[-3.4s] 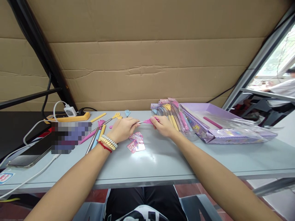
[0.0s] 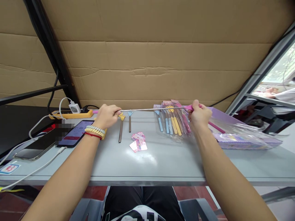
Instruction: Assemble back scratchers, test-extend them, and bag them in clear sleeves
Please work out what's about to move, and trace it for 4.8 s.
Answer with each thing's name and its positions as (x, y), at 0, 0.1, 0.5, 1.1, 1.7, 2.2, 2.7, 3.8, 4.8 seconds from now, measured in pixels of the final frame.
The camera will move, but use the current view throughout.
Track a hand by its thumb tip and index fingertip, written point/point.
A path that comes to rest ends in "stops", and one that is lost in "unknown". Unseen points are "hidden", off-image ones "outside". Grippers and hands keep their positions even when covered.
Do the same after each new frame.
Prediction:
pink telescopic back scratcher: (147, 109) (145, 111) (143, 121) (147, 115) (155, 123) (156, 120) (158, 121) (159, 124) (154, 128)
left hand: (118, 112)/(121, 112) (125, 114)/(127, 115) (138, 122)/(137, 125) (136, 120)/(129, 124) (142, 127)/(137, 130) (141, 128)/(136, 129) (143, 130)/(137, 134) (133, 125)/(129, 126) (137, 131)/(136, 132)

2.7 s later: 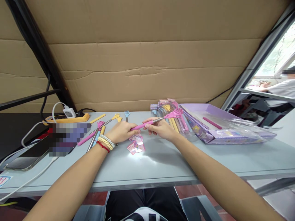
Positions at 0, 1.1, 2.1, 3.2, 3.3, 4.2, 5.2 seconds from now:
pink telescopic back scratcher: (154, 122) (155, 124) (151, 129) (150, 130) (150, 130) (150, 126) (227, 115)
pile of pink label cards: (136, 144) (136, 144) (136, 145) (136, 141) (137, 141) stops
left hand: (140, 131)/(134, 135) (130, 126)/(126, 128) (134, 133)/(133, 133) (141, 143)/(134, 137) (141, 142)/(134, 136) (139, 136)/(139, 132) (137, 131)/(135, 129)
right hand: (144, 125)/(143, 125) (148, 119)/(157, 126) (145, 129)/(155, 134) (146, 131)/(155, 136) (146, 131)/(155, 136) (146, 125)/(154, 131) (230, 129)/(226, 127)

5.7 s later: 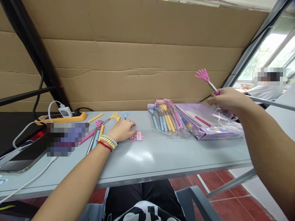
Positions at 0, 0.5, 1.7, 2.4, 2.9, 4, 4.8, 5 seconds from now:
pink telescopic back scratcher: (217, 93) (140, 125) (150, 116) (146, 121) (145, 122) (143, 120) (140, 122) (137, 121)
clear plastic sleeve: (221, 113) (133, 118) (138, 122) (122, 111) (120, 108) (129, 111) (119, 109) (113, 106)
left hand: (137, 130)/(135, 128) (139, 132)/(141, 127) (135, 119)/(129, 117) (128, 113)/(124, 115) (126, 109)/(123, 112) (139, 117)/(135, 121) (134, 111)/(132, 117) (129, 109)/(127, 113)
right hand: (208, 103)/(214, 102) (143, 129)/(143, 130) (145, 127)/(149, 122) (144, 123)/(146, 126) (146, 122)/(148, 128) (143, 120)/(142, 116) (141, 126)/(140, 124) (140, 128)/(140, 125)

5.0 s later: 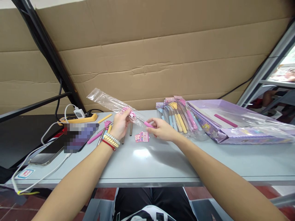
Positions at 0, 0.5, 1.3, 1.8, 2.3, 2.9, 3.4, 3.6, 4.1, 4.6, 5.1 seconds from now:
pink telescopic back scratcher: (142, 121) (140, 118) (129, 114) (131, 115) (137, 117) (138, 116) (137, 116) (137, 116) (130, 112) (138, 112) (140, 112)
clear plastic sleeve: (117, 107) (120, 108) (121, 111) (127, 113) (135, 116) (136, 116) (135, 115) (135, 115) (128, 112) (136, 111) (139, 111)
left hand: (132, 109)/(131, 113) (140, 113)/(138, 117) (127, 107)/(128, 111) (133, 108)/(133, 114) (142, 116)/(141, 123) (145, 118)/(142, 121) (144, 119)/(141, 121) (146, 121)/(141, 120) (140, 115)/(136, 117) (147, 124)/(144, 117) (148, 126)/(146, 121)
right hand: (146, 128)/(146, 125) (147, 129)/(148, 119) (146, 129)/(143, 124) (145, 130)/(146, 119) (143, 137)/(142, 124) (145, 133)/(143, 125) (145, 133)/(143, 127) (145, 133)/(143, 126) (145, 136)/(141, 129) (144, 132)/(146, 134) (145, 131)/(150, 132)

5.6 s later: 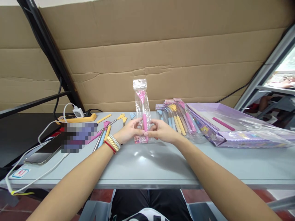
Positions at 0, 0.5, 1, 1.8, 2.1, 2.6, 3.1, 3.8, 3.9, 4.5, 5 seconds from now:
pink telescopic back scratcher: (144, 115) (147, 117) (148, 115) (149, 113) (150, 115) (149, 116) (149, 116) (145, 113) (145, 112) (137, 109) (138, 109)
clear plastic sleeve: (143, 110) (145, 111) (148, 110) (150, 108) (150, 109) (150, 111) (149, 110) (145, 109) (145, 108) (136, 104) (136, 104)
left hand: (149, 133)/(152, 121) (149, 135)/(149, 120) (149, 132)/(150, 125) (151, 137)/(150, 127) (150, 136)/(149, 127) (149, 135)/(149, 128) (150, 134)/(148, 128) (149, 131)/(147, 123) (149, 130)/(146, 123) (141, 123)/(138, 120) (141, 123)/(138, 120)
right hand: (144, 135)/(144, 127) (145, 136)/(147, 131) (145, 134)/(145, 129) (144, 129)/(148, 132) (144, 130)/(149, 135) (145, 130)/(150, 136) (144, 129)/(148, 134) (145, 128)/(148, 130) (145, 127)/(148, 129) (145, 138)/(145, 132) (144, 140)/(146, 136)

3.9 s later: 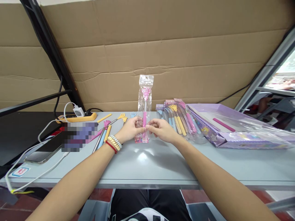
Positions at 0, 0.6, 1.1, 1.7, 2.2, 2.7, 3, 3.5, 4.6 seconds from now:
pink telescopic back scratcher: (145, 112) (138, 109) (138, 109) (141, 110) (153, 120) (155, 121) (155, 120) (149, 116) (149, 117)
clear plastic sleeve: (145, 107) (136, 104) (137, 104) (140, 105) (155, 114) (158, 118) (159, 118) (155, 114) (153, 115)
single pink label card: hidden (144, 138) (144, 135) (150, 124) (165, 105) (181, 105) (182, 104) (183, 105) (172, 107)
left hand: (150, 130)/(146, 122) (141, 123)/(139, 120) (141, 123)/(139, 120) (142, 125)/(140, 122) (147, 133)/(148, 129) (143, 130)/(147, 127) (141, 128)/(146, 126) (137, 122)/(139, 120) (138, 123)/(140, 123)
right hand: (145, 127)/(148, 129) (145, 138)/(145, 132) (144, 140)/(146, 135) (151, 127)/(151, 126) (164, 111)/(166, 114) (177, 106)/(180, 109) (181, 105)/(184, 108) (181, 107)/(186, 107) (175, 109)/(175, 107)

